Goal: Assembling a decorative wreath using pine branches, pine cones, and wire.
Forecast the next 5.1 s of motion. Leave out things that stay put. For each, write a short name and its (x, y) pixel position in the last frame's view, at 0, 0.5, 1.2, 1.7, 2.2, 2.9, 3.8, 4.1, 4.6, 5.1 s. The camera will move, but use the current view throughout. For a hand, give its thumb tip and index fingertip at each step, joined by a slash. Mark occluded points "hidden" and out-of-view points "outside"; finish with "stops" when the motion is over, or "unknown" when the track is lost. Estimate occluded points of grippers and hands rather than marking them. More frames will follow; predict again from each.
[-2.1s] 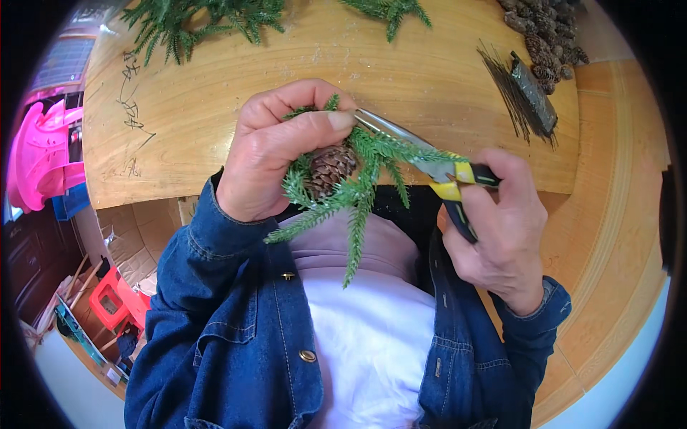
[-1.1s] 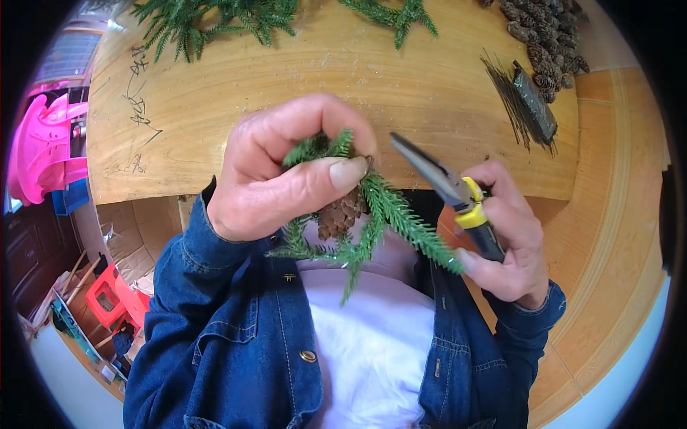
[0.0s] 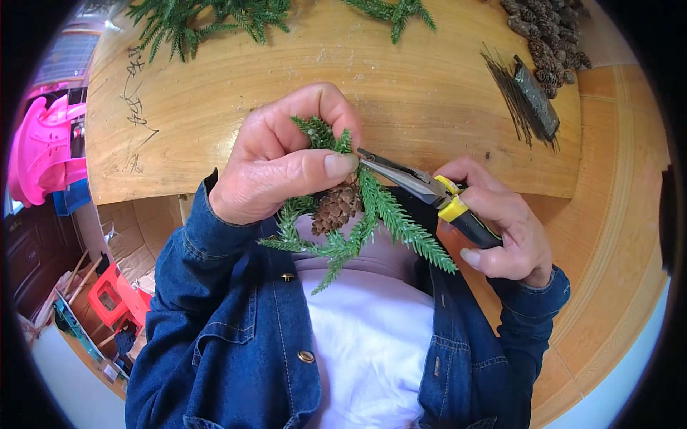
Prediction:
yellow and black needle-nose pliers: (444, 196) (442, 198) (496, 170) (427, 189) (418, 187) (413, 182) (461, 81) stops
pine sprig wreath with attached cone: (340, 206) (343, 206) (349, 173) (340, 136) (337, 130) (342, 130) (129, 129) (126, 123) stops
left hand: (342, 166)/(346, 145) (345, 170)/(346, 147) (330, 156)/(327, 138) (321, 141)/(314, 124) (320, 141)/(317, 123) (328, 139)/(330, 125) (105, 141)/(99, 132) (78, 154)/(65, 144) (344, 171)/(362, 148) (505, 76)/(490, 70)
right hand: (478, 264)/(453, 227) (469, 254)/(454, 230) (479, 245)/(475, 208) (434, 262)/(430, 221) (423, 262)/(420, 218) (425, 231)/(424, 204) (458, 125)/(477, 109) (479, 122)/(500, 110) (523, 113)/(528, 116) (536, 122)/(539, 120)

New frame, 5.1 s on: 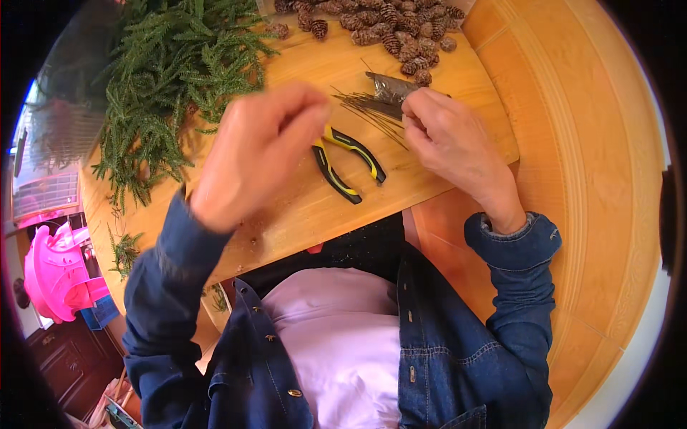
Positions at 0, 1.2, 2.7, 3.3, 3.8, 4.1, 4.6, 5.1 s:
small brown pine cone: hidden hidden (239, 206) (255, 212) (262, 212) (253, 209) (265, 232) (301, 234)
thin brown piece of wire: hidden hidden (248, 208) (257, 203) (258, 208) (259, 210) (274, 229) (311, 228)
left hand: (327, 119)/(321, 119) (323, 14)/(296, 19) (253, 217)/(228, 205) (263, 228)/(243, 209) (255, 218)/(248, 193) (229, 206)/(246, 186) (246, 212)/(270, 212) (317, 242)/(306, 215)
right hand: (417, 119)/(421, 114) (412, 98)/(408, 98) (277, 226)/(271, 222) (289, 223)/(272, 199) (290, 226)/(260, 200) (290, 228)/(282, 213) (316, 244)/(302, 235) (356, 254)/(339, 244)

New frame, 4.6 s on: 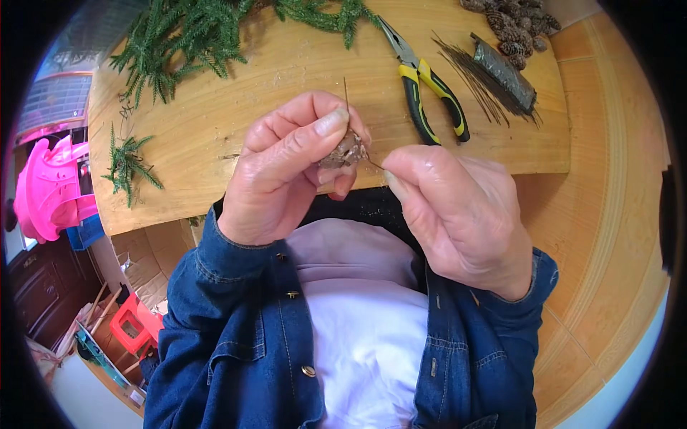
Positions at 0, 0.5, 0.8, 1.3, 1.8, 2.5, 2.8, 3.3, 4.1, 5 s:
small brown pine cone: (343, 150) (381, 167) (383, 194) (384, 203) (381, 203) (358, 184) (358, 189) (361, 203) (347, 195) (344, 201)
thin brown piece of wire: (359, 150) (395, 164) (399, 196) (402, 204) (394, 203) (369, 186) (370, 190) (373, 198) (361, 190) (359, 198)
left hand: (329, 118)/(356, 128) (398, 181)/(395, 146) (395, 221)/(389, 174) (399, 237)/(398, 187) (390, 227)/(387, 188) (368, 201)/(357, 169) (373, 218)/(361, 180) (363, 213)/(362, 184) (353, 207)/(357, 184) (351, 214)/(360, 202)
right hand: (402, 183)/(397, 167) (436, 208)/(425, 191) (441, 196)/(438, 187) (404, 155)/(402, 165) (402, 146)/(403, 160) (406, 208)/(410, 192) (380, 223)/(392, 185) (381, 217)/(386, 208) (372, 201)/(384, 192) (354, 197)/(372, 189)

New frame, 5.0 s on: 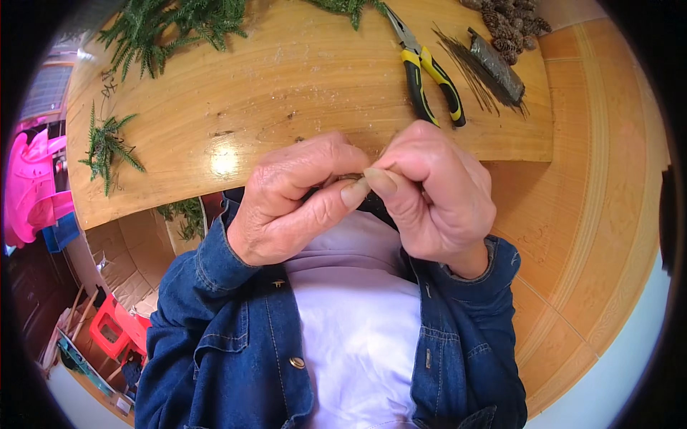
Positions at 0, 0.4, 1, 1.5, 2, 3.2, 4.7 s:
small brown pine cone: (350, 178) (353, 184) (351, 183) (354, 153) (338, 149) (323, 112) (340, 82)
thin brown piece of wire: (368, 174) (367, 168) (363, 180) (364, 129) (358, 129) (342, 88) (365, 44)
left hand: (359, 191)/(366, 179) (350, 183)/(369, 173) (350, 198)/(359, 187) (350, 167)/(347, 141) (346, 164)/(344, 140) (309, 140)/(305, 94) (127, 54)/(152, 39)
right hand: (367, 172)/(385, 164) (363, 173)/(375, 155) (370, 186)/(377, 173) (363, 144)/(385, 141) (357, 134)/(378, 131) (331, 116)/(324, 97) (360, 86)/(331, 56)

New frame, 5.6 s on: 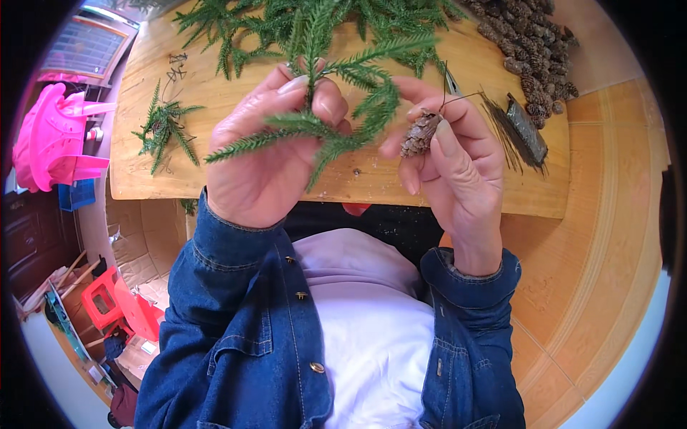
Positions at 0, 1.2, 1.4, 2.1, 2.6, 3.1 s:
small brown pine cone: (421, 134) (413, 194) (420, 179) (386, 190) (401, 163) (384, 160)
thin brown piece of wire: (442, 106) (419, 171) (423, 157) (373, 166) (393, 142) (376, 140)
green pine sprig: (327, 97) (360, 152) (362, 153) (358, 133) (357, 140) (359, 142)
left hand: (263, 71)/(307, 69) (352, 144)/(372, 110) (361, 157)/(376, 124) (356, 129)/(353, 110) (341, 130)/(345, 110) (350, 150)/(347, 135)
right hand: (445, 126)/(414, 101) (424, 197)/(401, 178) (430, 192)/(406, 173) (394, 194)/(392, 155) (389, 179)/(400, 151) (374, 182)/(394, 151)

